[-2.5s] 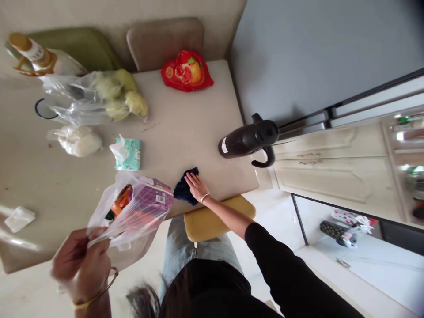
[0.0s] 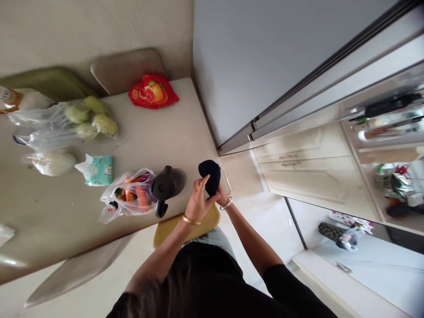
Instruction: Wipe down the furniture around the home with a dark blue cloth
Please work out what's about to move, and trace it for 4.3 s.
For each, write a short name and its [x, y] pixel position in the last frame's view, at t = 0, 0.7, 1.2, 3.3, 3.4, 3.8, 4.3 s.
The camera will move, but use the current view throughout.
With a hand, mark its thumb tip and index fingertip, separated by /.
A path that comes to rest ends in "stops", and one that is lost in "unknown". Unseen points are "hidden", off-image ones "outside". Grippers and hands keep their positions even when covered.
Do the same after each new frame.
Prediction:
dark blue cloth: [211, 175] [219, 188] [223, 198] [188, 99] [188, 98] [189, 100] [203, 155]
red bag with fruit print: [152, 92] [152, 92] [152, 92] [152, 92] [154, 96] [158, 110] [149, 139]
left hand: [216, 195]/[210, 181] [207, 189]/[204, 189] [219, 201]/[217, 193] [151, 85]/[140, 69] unknown

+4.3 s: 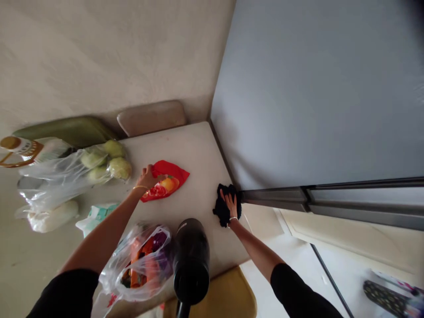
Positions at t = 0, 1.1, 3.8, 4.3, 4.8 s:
dark blue cloth: [225, 204] [185, 159] [190, 152] [185, 165] [149, 165]
red bag with fruit print: [164, 182] [161, 193] hidden [68, 198] [90, 179]
left hand: [167, 176]/[155, 167] [160, 180]/[157, 180] unknown
right hand: [222, 201]/[220, 189] [185, 168]/[174, 154] [183, 157]/[181, 146] [180, 167]/[178, 156] [142, 168]/[138, 159]

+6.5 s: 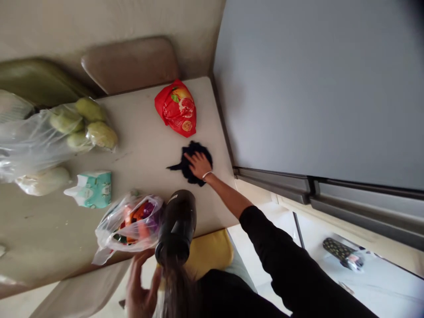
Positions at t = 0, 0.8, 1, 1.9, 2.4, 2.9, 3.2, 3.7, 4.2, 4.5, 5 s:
dark blue cloth: [193, 163] [196, 164] [212, 170] [219, 189] [216, 190] [196, 203] [205, 201] [198, 202] [158, 178] [134, 163] [149, 198]
clear plastic bag with carrots and purple packet: [131, 225] [131, 225] [131, 225] [131, 225] [131, 225] [129, 231] [157, 199] [157, 170] [145, 127] [158, 142] [160, 150]
black thermos jug: [176, 226] [163, 193] [175, 162] [216, 119] [215, 128] stops
right hand: [190, 165]/[186, 154] [188, 171]/[186, 159] [207, 167]/[207, 154] [212, 193]/[212, 181] [209, 193]/[211, 181] [183, 208]/[185, 195] [184, 208]/[186, 198] [184, 207]/[184, 195] unknown

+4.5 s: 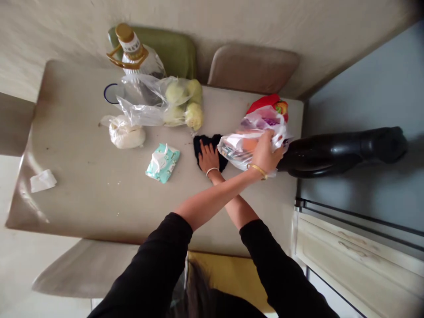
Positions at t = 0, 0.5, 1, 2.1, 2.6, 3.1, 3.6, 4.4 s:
dark blue cloth: [209, 152] [207, 192] hidden [241, 250] [217, 244] [183, 234] [87, 222] [187, 254]
clear plastic bag with carrots and purple packet: [254, 141] [251, 150] stops
teal tissue pack: [163, 163] [163, 163] [217, 194] hidden [265, 226] stops
left hand: [282, 145]/[280, 136] [165, 175]/[146, 153] [208, 213]/[206, 185] [237, 287]/[229, 259] [214, 273]/[217, 261] [168, 254]/[175, 243] [82, 236]/[82, 235] [171, 245]/[171, 244]
right hand: [199, 154]/[201, 141] [200, 199]/[200, 184] unknown

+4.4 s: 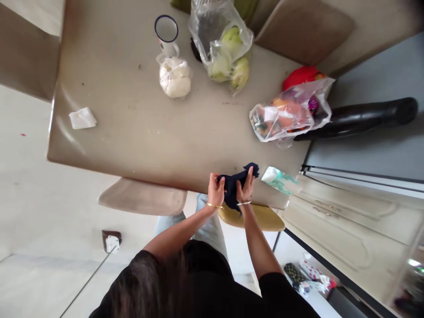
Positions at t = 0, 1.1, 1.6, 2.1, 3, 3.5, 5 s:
dark blue cloth: [235, 185] [185, 119] [141, 145] [229, 164] [99, 123] [109, 144] [213, 159]
left hand: [223, 178]/[223, 177] [168, 130]/[172, 128] [158, 166]/[164, 161] [227, 184]/[229, 171] [104, 143]/[98, 141] [126, 165]/[121, 160] [197, 166]/[203, 161]
right hand: [238, 178]/[251, 166] [169, 121]/[170, 111] [149, 159]/[146, 151] [231, 164]/[233, 155] [86, 127]/[81, 110] [109, 140]/[101, 135] [209, 159]/[217, 151]

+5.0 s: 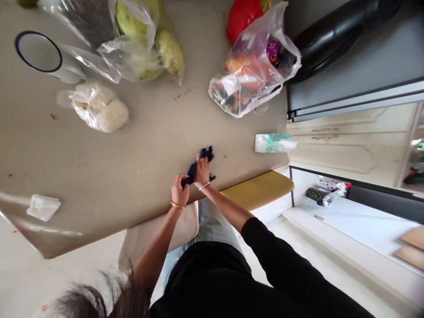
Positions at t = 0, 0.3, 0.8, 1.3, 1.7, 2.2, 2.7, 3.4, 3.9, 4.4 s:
dark blue cloth: [198, 167] [206, 170] [221, 187] [217, 173] [217, 167] [216, 174] [218, 169] [212, 172] [227, 167] [210, 159]
left hand: [187, 186]/[190, 178] [199, 190]/[201, 180] [197, 185]/[201, 184] [223, 164]/[219, 158] [225, 152]/[223, 153] [228, 165]/[226, 166] [228, 163]/[226, 163] [217, 171]/[217, 172] [227, 175]/[233, 171] [190, 174]/[194, 169]
right hand: [195, 168]/[198, 155] [204, 173]/[206, 158] [226, 204]/[232, 202] [231, 163]/[233, 164] [231, 151]/[231, 155] [232, 163]/[233, 165] [230, 162]/[232, 163] [220, 170]/[219, 171] [242, 165]/[242, 154] [198, 158]/[200, 146]

